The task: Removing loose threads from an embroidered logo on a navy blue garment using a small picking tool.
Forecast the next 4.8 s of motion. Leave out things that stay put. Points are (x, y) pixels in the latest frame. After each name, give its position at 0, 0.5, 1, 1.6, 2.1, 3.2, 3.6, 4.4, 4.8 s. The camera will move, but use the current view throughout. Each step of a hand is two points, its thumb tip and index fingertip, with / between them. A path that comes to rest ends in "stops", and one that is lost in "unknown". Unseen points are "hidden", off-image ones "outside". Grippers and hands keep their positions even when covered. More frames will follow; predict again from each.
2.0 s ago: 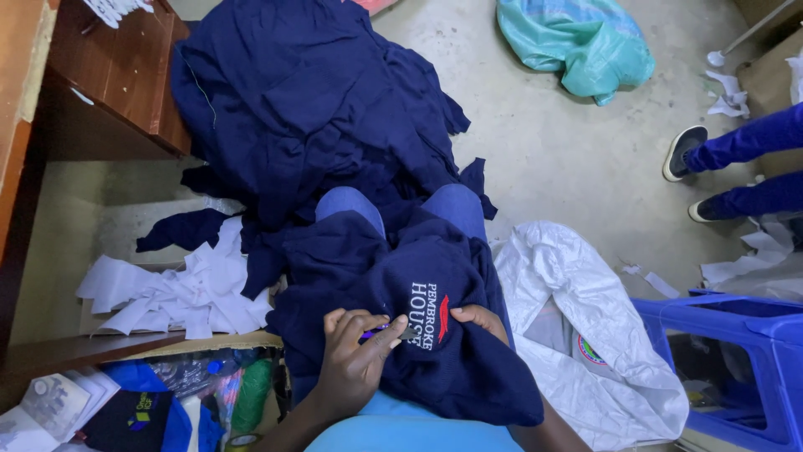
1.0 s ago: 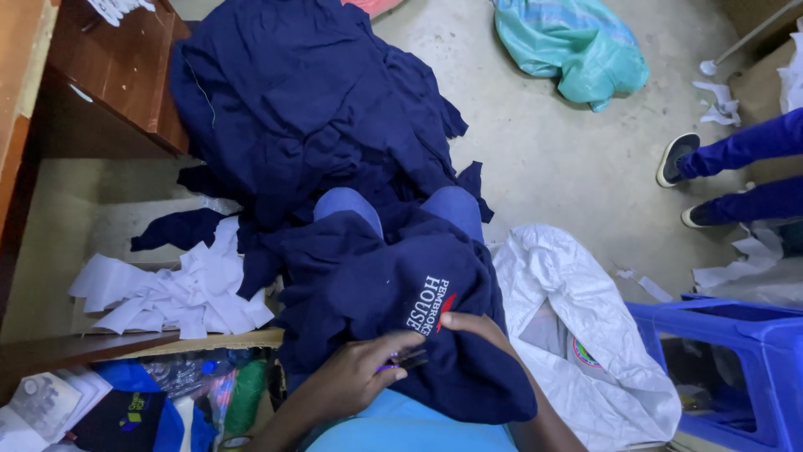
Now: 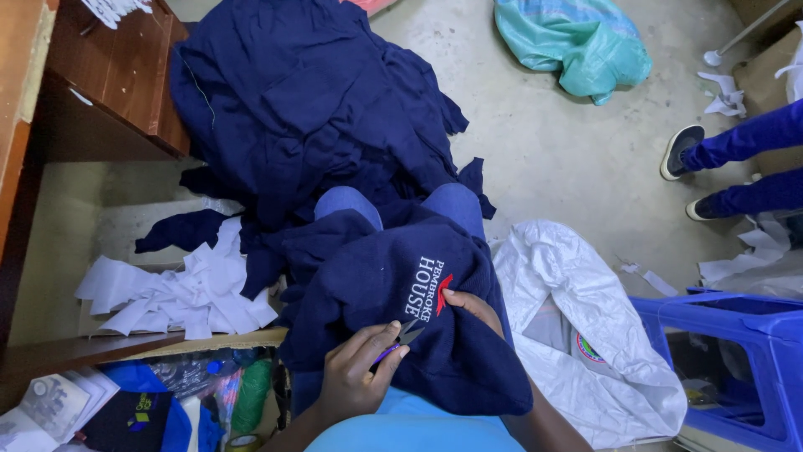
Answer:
purple thread snips: (398, 342) (398, 343) (401, 338) (398, 341) (398, 340) (396, 336) (379, 328) (375, 324) (375, 323)
left hand: (403, 350)/(397, 326) (407, 350)/(397, 328) (403, 348)/(396, 327) (401, 352)/(393, 332) (398, 347)/(388, 330) (400, 344)/(394, 332) (397, 340)/(405, 312) (389, 334)/(400, 307) (387, 335)/(400, 306)
right hand: (453, 303)/(441, 295) (450, 305)/(439, 293) (452, 309)/(438, 300) (452, 314)/(439, 305) (451, 305)/(436, 303) (451, 317)/(437, 321) (443, 325)/(441, 290) (450, 322)/(438, 299) (450, 321)/(436, 306)

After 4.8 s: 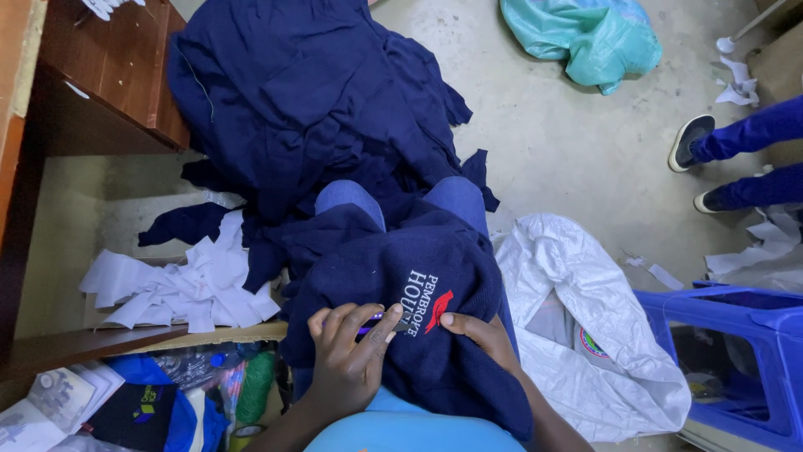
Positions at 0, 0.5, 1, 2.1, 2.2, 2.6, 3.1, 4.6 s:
left hand: (387, 335)/(399, 306) (390, 335)/(402, 306) (396, 322)/(401, 307) (394, 336)/(404, 311) (393, 336)/(405, 311) (398, 329)/(408, 314) (394, 327)/(409, 310) (408, 331)/(411, 303)
right hand: (451, 320)/(438, 304) (450, 318)/(436, 311) (449, 318)/(443, 292) (454, 323)/(442, 316) (453, 324)/(441, 317) (451, 324)/(441, 316) (453, 325)/(439, 320) (447, 319)/(456, 272)

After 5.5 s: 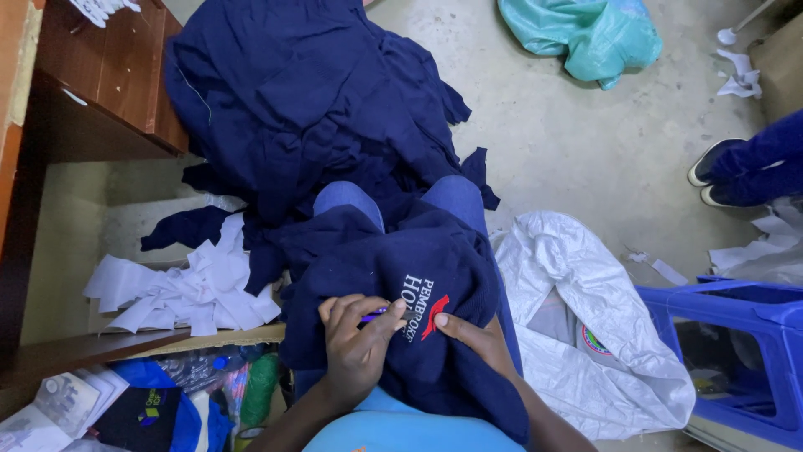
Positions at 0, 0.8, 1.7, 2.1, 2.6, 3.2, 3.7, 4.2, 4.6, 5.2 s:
right hand: (442, 321)/(440, 284) (440, 327)/(449, 274) (437, 328)/(438, 284) (437, 331)/(438, 284) (436, 334)/(434, 294) stops

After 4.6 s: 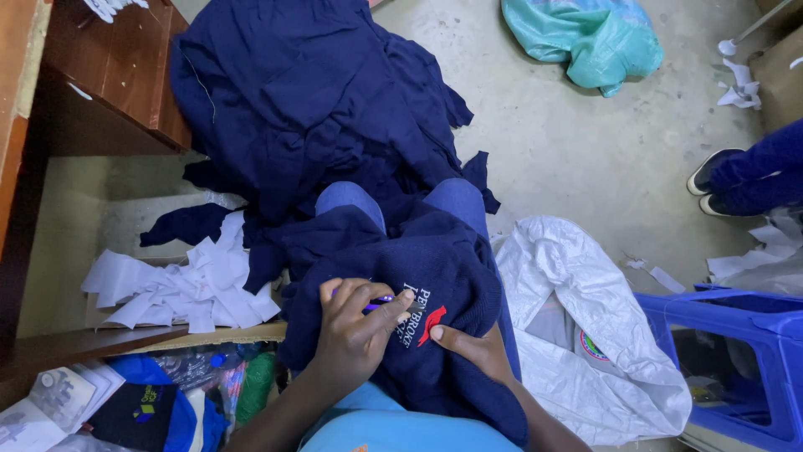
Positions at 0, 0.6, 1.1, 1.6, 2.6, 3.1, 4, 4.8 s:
purple thread snips: (381, 303) (380, 305) (380, 306) (381, 305) (378, 303) (379, 267) (395, 276) (405, 216)
navy sweater with embroidered logo: (405, 320) (405, 323) (406, 325) (406, 324) (406, 323) (425, 302) (277, 78) (277, 78)
left hand: (405, 313)/(411, 295) (404, 311)/(409, 296) (407, 315)/(409, 292) (405, 316)/(410, 293) (403, 305)/(411, 291) (378, 249)/(394, 243) (389, 269)/(388, 254) (413, 227)/(405, 211)
right hand: (437, 336)/(443, 283) (436, 337)/(448, 277) (436, 340)/(450, 273) (433, 342)/(451, 270) (436, 339)/(437, 292) (496, 291)/(525, 279) (451, 176)/(423, 187) (447, 310)/(453, 289)

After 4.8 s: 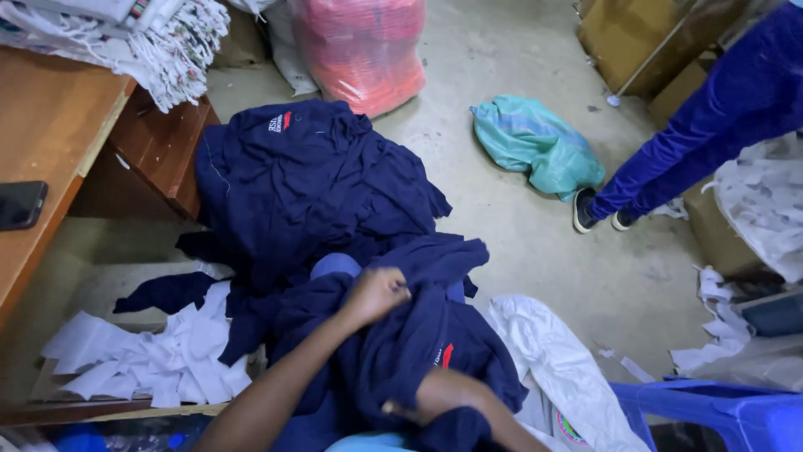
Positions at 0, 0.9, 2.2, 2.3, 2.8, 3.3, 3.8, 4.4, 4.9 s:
purple thread snips: (400, 288) hidden (429, 445) (425, 434) (398, 362) (392, 368) (397, 371) (392, 368) (396, 378)
navy sweater with embroidered logo: (401, 345) (395, 368) (387, 373) stops
left hand: (407, 297)/(400, 284) (409, 395)/(424, 385) (419, 447)/(452, 445) (420, 442)/(445, 443) (404, 375)/(410, 342) (398, 380)/(404, 358) (399, 379)/(407, 359) (397, 377)/(406, 358) (400, 387)/(407, 367)
right hand: (433, 376)/(438, 360) (490, 337)/(482, 328) (467, 317)/(449, 319) (469, 350)/(458, 348) (450, 358)/(436, 352) (452, 359)/(432, 361) (453, 360)/(432, 372) (452, 373)/(441, 379) (455, 353)/(438, 366)

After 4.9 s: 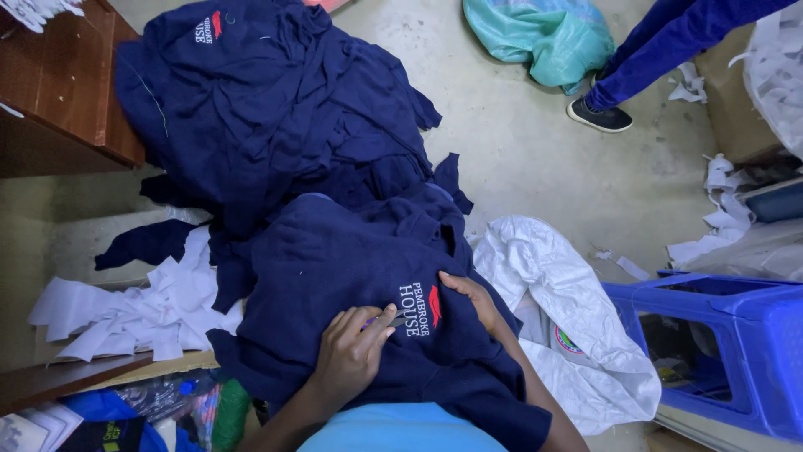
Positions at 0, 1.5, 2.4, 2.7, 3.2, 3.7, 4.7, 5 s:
right hand: (448, 278)/(430, 293) (444, 331)/(419, 295) (438, 300)/(424, 281) stops

